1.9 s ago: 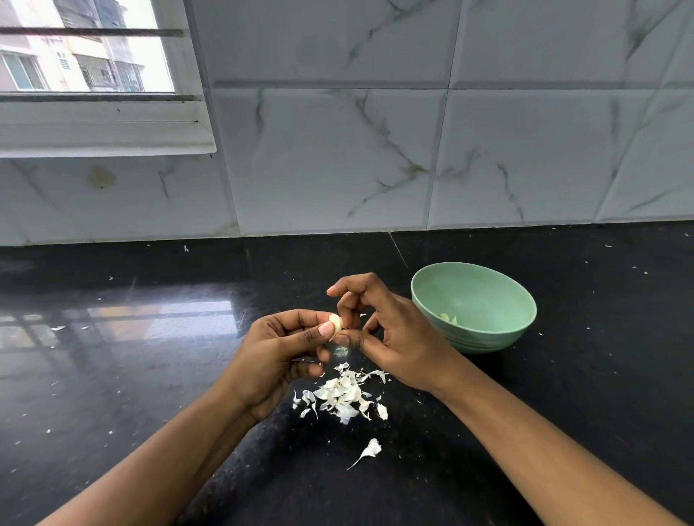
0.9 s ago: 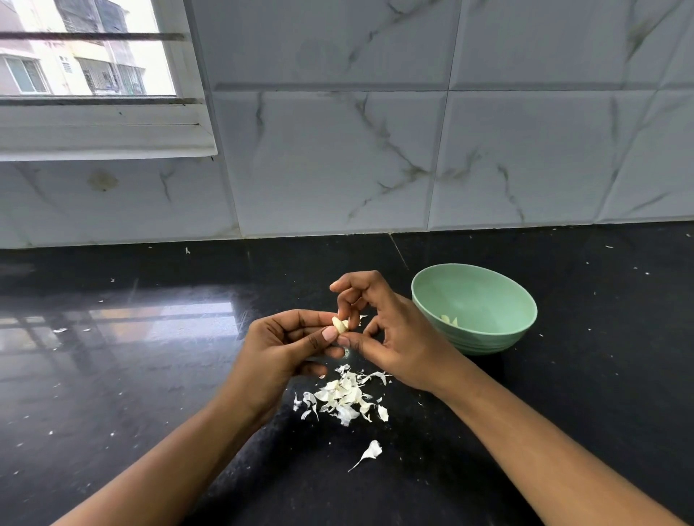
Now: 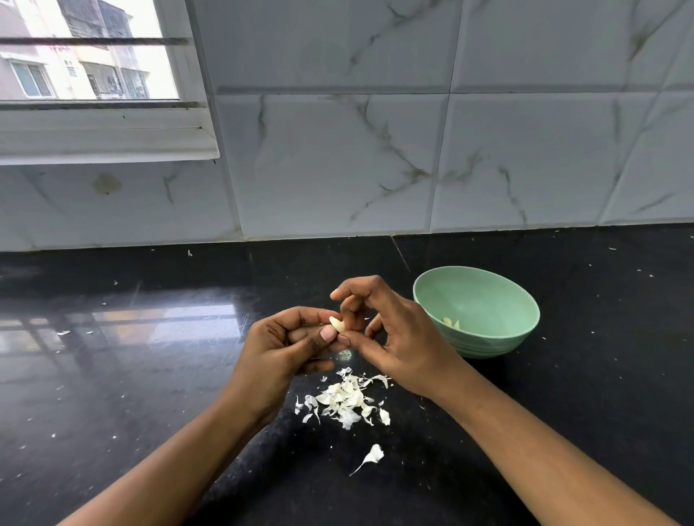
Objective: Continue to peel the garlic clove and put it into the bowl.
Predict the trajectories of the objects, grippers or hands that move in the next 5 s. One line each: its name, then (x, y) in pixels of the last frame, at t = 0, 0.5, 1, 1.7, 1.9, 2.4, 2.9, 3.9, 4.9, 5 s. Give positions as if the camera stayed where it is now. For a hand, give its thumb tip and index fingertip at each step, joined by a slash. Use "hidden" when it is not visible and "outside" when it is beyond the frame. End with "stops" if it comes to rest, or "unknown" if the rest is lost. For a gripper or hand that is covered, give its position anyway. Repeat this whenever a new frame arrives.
pale yellow garlic clove: (337, 324) (336, 324) (339, 326) (338, 330) (334, 330) (338, 334) (337, 335) (346, 344) (334, 328) (335, 328)
left hand: (332, 334)/(340, 321) (333, 332)/(337, 321) (331, 332)/(340, 319) (335, 334)/(334, 330) (331, 330)/(334, 318) (335, 337)/(341, 325) (336, 337)/(341, 324) (346, 346)/(349, 333) (329, 335)/(331, 326) (331, 337)/(332, 325)
right hand: (340, 334)/(333, 290) (342, 333)/(336, 288) (341, 332)/(339, 285) (340, 325)/(354, 281) (351, 342)/(349, 309) (343, 344)/(339, 303) (352, 339)/(342, 310) (348, 337)/(344, 298) (354, 335)/(362, 307) (351, 340)/(360, 308)

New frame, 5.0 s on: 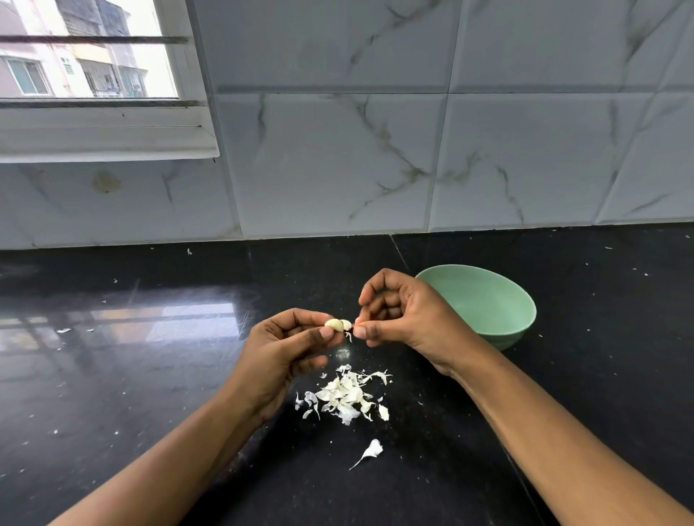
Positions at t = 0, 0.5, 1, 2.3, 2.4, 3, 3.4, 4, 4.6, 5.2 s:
pale yellow garlic clove: (335, 325) (336, 323) (343, 328) (338, 322) (339, 322) (336, 330) (335, 331) (329, 335) (325, 336) (329, 328)
left hand: (331, 334)/(332, 323) (335, 335)/(335, 322) (349, 341)/(341, 333) (335, 332)/(344, 314) (336, 334)/(344, 314) (327, 334)/(340, 339) (326, 331)/(340, 334) (327, 334)/(332, 333) stops
right hand: (351, 337)/(360, 305) (342, 324)/(344, 302) (350, 321)/(354, 300) (338, 335)/(341, 318) (337, 334)/(342, 320) (338, 341)/(338, 322) (337, 343)/(336, 323) (330, 345)/(331, 329) (329, 345)/(329, 331) (333, 341)/(330, 323)

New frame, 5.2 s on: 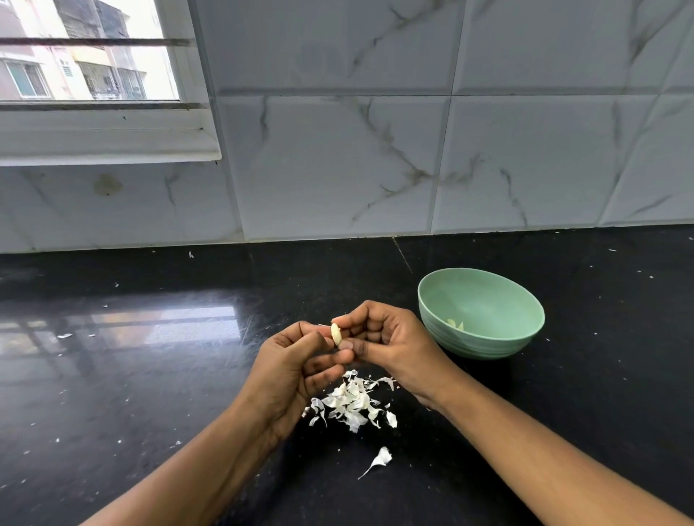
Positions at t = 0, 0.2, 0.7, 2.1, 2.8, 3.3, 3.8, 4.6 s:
pale yellow garlic clove: (336, 334) (337, 332) (342, 337) (335, 337) (343, 331) (354, 342) (344, 325) (346, 338)
left hand: (334, 338)/(337, 336) (341, 333)/(337, 338) (339, 338)/(340, 346) (324, 325)/(332, 318) (340, 340)/(340, 330) (353, 347)/(351, 338) (344, 340)/(341, 325) (350, 339)/(346, 354)
right hand: (340, 347)/(337, 329) (341, 348)/(336, 329) (344, 349)/(341, 332) (343, 342)/(340, 333) (346, 343)/(352, 341) (343, 316)/(353, 343) (353, 321)/(339, 317) (345, 337)/(346, 326)

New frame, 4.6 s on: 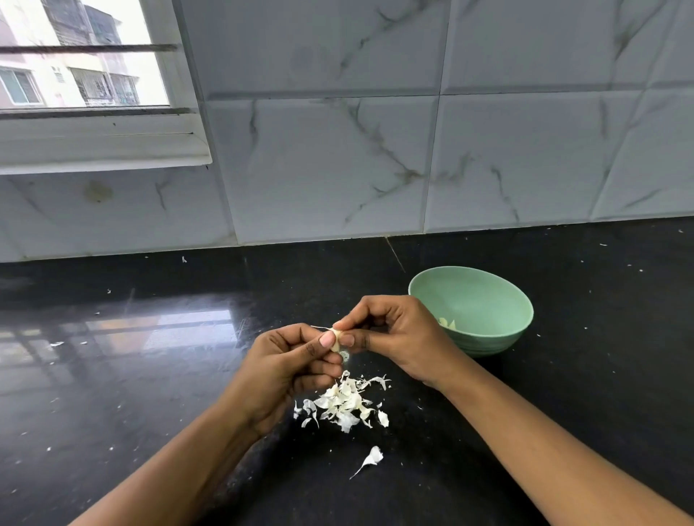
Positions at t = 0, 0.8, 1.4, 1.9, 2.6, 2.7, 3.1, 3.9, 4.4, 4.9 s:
pale yellow garlic clove: (335, 339) (336, 324) (332, 332) (335, 331) (331, 328) (333, 326) (330, 335) (336, 337) (339, 333) (329, 328)
left hand: (339, 340)/(336, 355) (336, 343)/(331, 311) (327, 337)/(323, 343) (327, 329)/(328, 360) (341, 344)/(331, 356) (345, 349)/(326, 343) (329, 341)/(338, 328) (350, 352)/(339, 339) (332, 341)/(343, 327) (323, 335)/(329, 329)
right hand: (335, 338)/(335, 327) (344, 330)/(348, 320) (338, 336)/(345, 330) (341, 333)/(343, 326) (337, 329)/(339, 330) (339, 328)/(338, 330) (334, 328)/(338, 340) (337, 324)/(331, 344) (338, 323)/(340, 349) (330, 337)/(330, 333)

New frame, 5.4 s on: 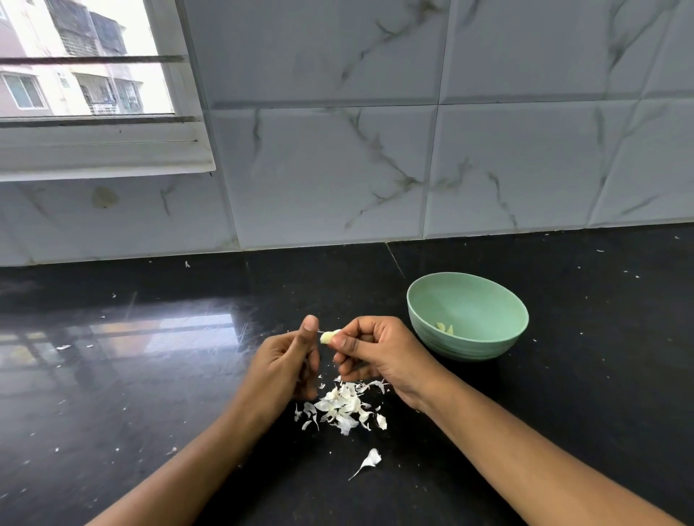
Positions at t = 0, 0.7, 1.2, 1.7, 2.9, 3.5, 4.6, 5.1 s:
pale yellow garlic clove: (327, 337) (331, 343) (331, 346) (384, 300) (454, 329) (454, 329) hidden hidden
unpeeled garlic clove with thin stem: hidden hidden hidden (346, 335) (346, 335) (346, 335) (363, 322) (363, 324)
green bowl: (467, 316) (467, 316) (467, 316) (467, 316) (476, 322) (484, 321) stops
left hand: (316, 319)/(318, 366) (329, 323)/(328, 372) (338, 344)/(337, 381) (363, 321)/(353, 341) (422, 315)/(428, 279) (298, 331)/(307, 319) (319, 334)/(327, 339) (315, 340)/(329, 332)
right hand: (328, 341)/(331, 347) (328, 353)/(339, 345) (334, 348)/(334, 340) (393, 306)/(388, 294) (487, 315)/(474, 311) (380, 319)/(357, 317) (358, 314)/(360, 321) (358, 316)/(359, 324)

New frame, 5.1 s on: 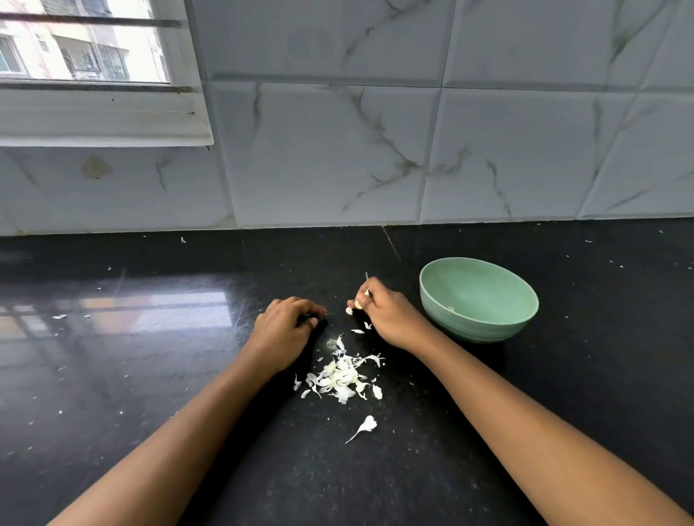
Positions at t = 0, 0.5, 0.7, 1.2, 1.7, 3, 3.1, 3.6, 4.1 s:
unpeeled garlic clove with thin stem: (361, 302) (370, 323) (376, 310) (367, 322) (369, 325) hidden hidden hidden (346, 302)
left hand: (313, 315)/(327, 309) (322, 321)/(334, 315) (338, 326)/(336, 326) (327, 321)/(345, 312) (331, 331)/(342, 318) (330, 328)/(343, 315) (330, 326)/(343, 314) (329, 329)/(341, 316) (348, 315)/(344, 292)
right hand: (356, 294)/(357, 301) (364, 310)/(365, 321) (370, 300)/(369, 310) (366, 316)/(362, 316) (363, 323)/(360, 319) (360, 315)/(355, 317) (356, 325)/(352, 328) (357, 322)/(353, 324) (349, 304)/(340, 299)

